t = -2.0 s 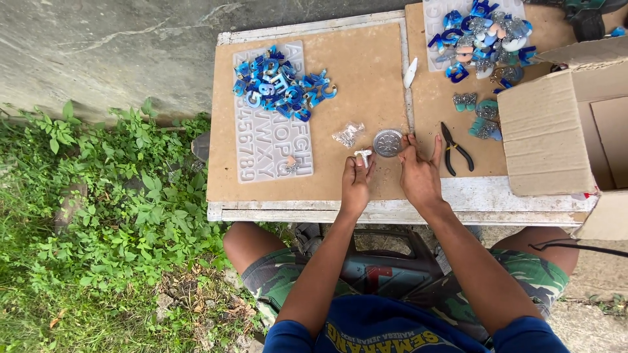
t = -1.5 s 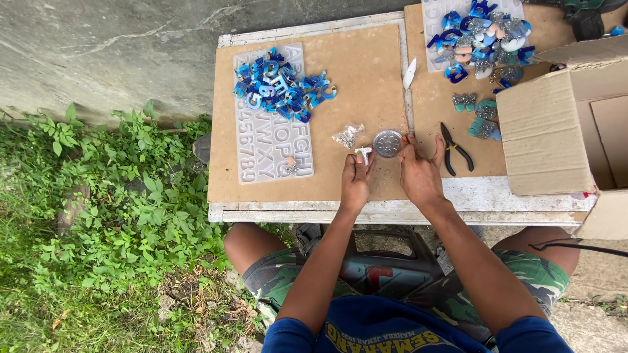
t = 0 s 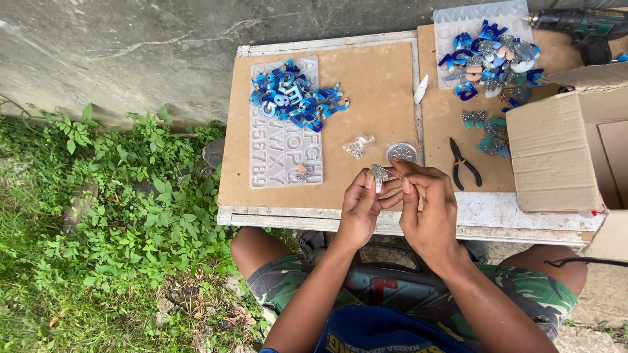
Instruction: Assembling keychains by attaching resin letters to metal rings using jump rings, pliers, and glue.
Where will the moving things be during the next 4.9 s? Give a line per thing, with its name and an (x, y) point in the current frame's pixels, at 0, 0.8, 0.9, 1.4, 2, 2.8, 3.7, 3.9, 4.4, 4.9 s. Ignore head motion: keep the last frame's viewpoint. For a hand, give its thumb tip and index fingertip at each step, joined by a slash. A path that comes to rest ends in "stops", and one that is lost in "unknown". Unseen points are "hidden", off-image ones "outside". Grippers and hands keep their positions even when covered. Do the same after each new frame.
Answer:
white and silver glitter resin letter: (379, 176) (381, 174) (380, 170) (383, 179) (386, 181) (387, 182) (370, 189) (371, 194) (377, 182) (382, 176)
thin curled wire: (394, 178) (405, 176) (414, 173) (405, 184) (404, 191) (405, 190) hidden hidden hidden hidden
left hand: (371, 179)/(383, 184) (371, 178)/(381, 190) (374, 179)/(376, 190) (387, 185)/(380, 195) (384, 189)/(379, 195) (384, 189)/(378, 198) (368, 195)/(365, 200) (371, 200)/(367, 206) (378, 187)/(373, 193) (384, 180)/(378, 187)
right hand: (406, 178)/(406, 180) (416, 179)/(413, 178) (425, 179)/(423, 178) (412, 194)/(413, 199) (411, 199)/(415, 204) (412, 199)/(417, 203) (411, 169)/(414, 168) (411, 171)/(412, 169) stops

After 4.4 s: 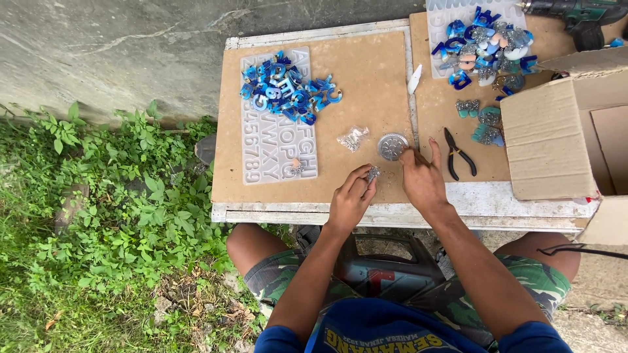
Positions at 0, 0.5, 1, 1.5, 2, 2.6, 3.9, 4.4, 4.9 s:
white and silver glitter resin letter: (372, 175) (377, 168) (376, 168) (382, 155) (388, 154) (390, 150) (378, 147) (385, 149) (359, 136)
thin curled wire: hidden hidden hidden (404, 159) (403, 161) (404, 160) (409, 150) (402, 151) (417, 141)
left hand: (373, 180)/(368, 185) (379, 172)/(373, 179) (378, 173)/(373, 180) (383, 160)/(378, 172) (390, 157)/(384, 170) (392, 157)/(386, 170) (373, 149)/(383, 155) (380, 151)/(387, 159) (356, 145)/(362, 148)
right hand: (403, 162)/(404, 163) (405, 162)/(404, 163) (400, 162)/(402, 162) (411, 166)/(414, 169) (407, 167)/(407, 171) (407, 170)/(409, 172) (418, 155)/(420, 153) (413, 159)/(415, 160) (424, 143)/(423, 142)

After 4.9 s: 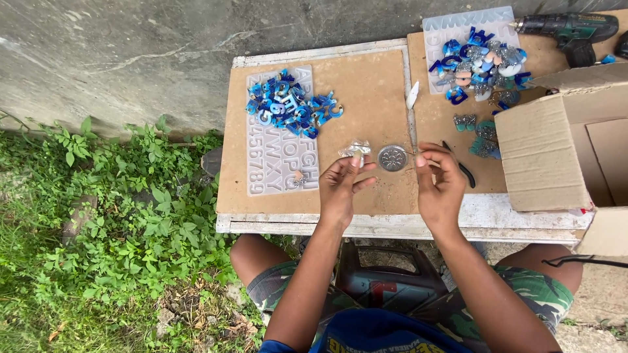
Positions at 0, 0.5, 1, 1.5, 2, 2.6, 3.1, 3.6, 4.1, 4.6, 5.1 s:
white and silver glitter resin letter: (359, 150) (367, 167) (381, 172) (391, 179) (438, 134) (479, 71) hidden hidden hidden hidden hidden
small white glue bottle: (412, 96) (412, 96) (412, 96) (412, 96) (412, 96) (412, 96) (412, 96) (426, 77) (397, 223) (402, 186) (398, 164)
small white glue cap: (417, 84) (417, 84) (417, 84) (417, 84) (417, 84) (417, 84) (417, 84) (432, 67) (381, 213) (389, 175) (334, 143)
thin curled wire: (415, 155) (389, 181) (392, 182) (394, 183) stops
left hand: (356, 159)/(362, 162) (366, 175)/(368, 178) (382, 180)/(371, 181) (388, 184)/(380, 186) (365, 199)/(350, 183) (371, 205)/(358, 186) (374, 204)/(358, 187) (375, 207)/(358, 188) (383, 218)/(402, 199) (398, 175)/(404, 167) (337, 141)/(345, 145)
right hand: (421, 157)/(420, 156) (392, 184)/(395, 181) (384, 190)/(386, 174) (386, 187)/(393, 167) (431, 141)/(429, 138) (481, 79)/(489, 68) (480, 70)/(489, 67) (419, 83)/(424, 76) (406, 213)/(390, 229) (404, 187)/(392, 176) (412, 166)/(402, 162)

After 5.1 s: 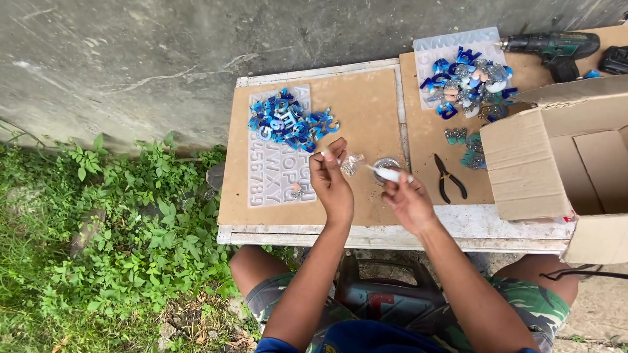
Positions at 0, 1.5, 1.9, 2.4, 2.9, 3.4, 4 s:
small white glue bottle: (389, 175) (410, 169) (409, 169) (408, 169) (409, 169) (419, 165) (395, 163)
small white glue cap: (325, 154) hidden hidden hidden hidden hidden (359, 164)
left hand: (328, 152)/(335, 156) (343, 171)/(342, 175) (344, 171)/(342, 174) (343, 171)/(342, 175) (344, 171)/(342, 174) (343, 172)/(338, 173) (350, 164)/(352, 162)
right hand: (402, 176)/(393, 172) (407, 159)/(412, 171) (406, 159)/(412, 171) (404, 159)/(409, 171) (406, 158)/(410, 169) (424, 153)/(416, 166) (412, 151)/(396, 160)

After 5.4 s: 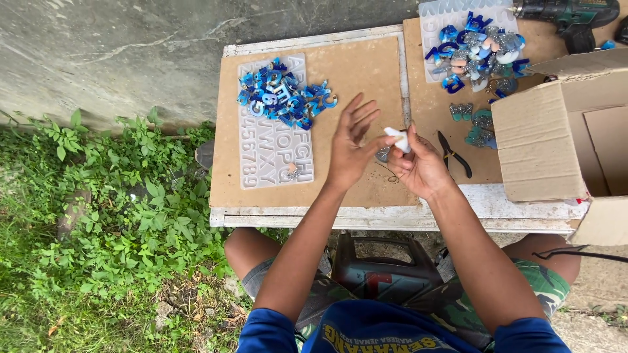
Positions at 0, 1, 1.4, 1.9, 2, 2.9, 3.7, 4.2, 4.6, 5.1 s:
small white glue bottle: (399, 141) (391, 144) (389, 146) (415, 100) stops
small white glue cap: (389, 131) (381, 135) (385, 123) (419, 92) (414, 90) stops
peach and silver glitter resin letter: (292, 172) (292, 172) (292, 172) (292, 172) (292, 172) (292, 172) (292, 172) (292, 172) (295, 173) (321, 176)
left hand: (395, 138)/(360, 92) (379, 134)/(383, 133) (385, 121)/(394, 104) (368, 175)/(348, 146) (371, 183)/(352, 152) (369, 187)/(353, 162) (369, 188)/(353, 165) (344, 176)/(333, 159) (305, 182)/(297, 165) (322, 172)/(322, 169)
right hand: (411, 124)/(398, 141) (400, 131)/(390, 144) (394, 143)/(383, 144) (411, 103)/(421, 105) (407, 102)/(416, 102) (401, 105)/(425, 91) (406, 171)/(411, 165) stops

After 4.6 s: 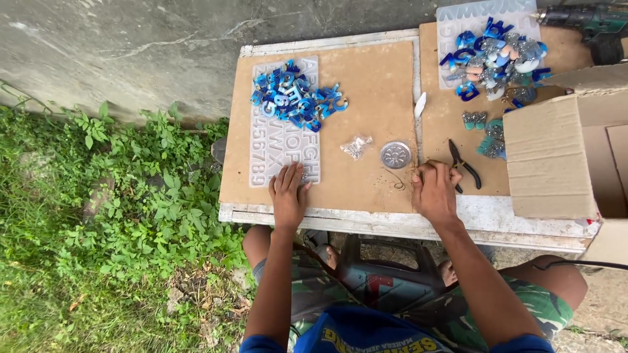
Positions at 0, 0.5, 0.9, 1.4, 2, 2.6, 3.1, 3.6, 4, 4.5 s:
peach and silver glitter resin letter: (300, 174) (326, 178) (337, 172) (355, 165) (380, 169) hidden hidden hidden hidden hidden
left hand: (310, 183)/(302, 166) (326, 174)/(326, 171) (337, 179)/(339, 169) (356, 172)/(360, 157) (377, 172)/(386, 161) (350, 162)/(339, 140) (358, 158)/(343, 148) (358, 159)/(349, 143) stops
right hand: (416, 177)/(421, 170) (415, 178)/(420, 171) (414, 177)/(420, 171) (412, 178)/(421, 171) (410, 176)/(421, 171) (407, 163)/(411, 154) (367, 144)/(362, 148) (361, 148)/(360, 147) (363, 143)/(362, 140) (360, 140)/(361, 137)

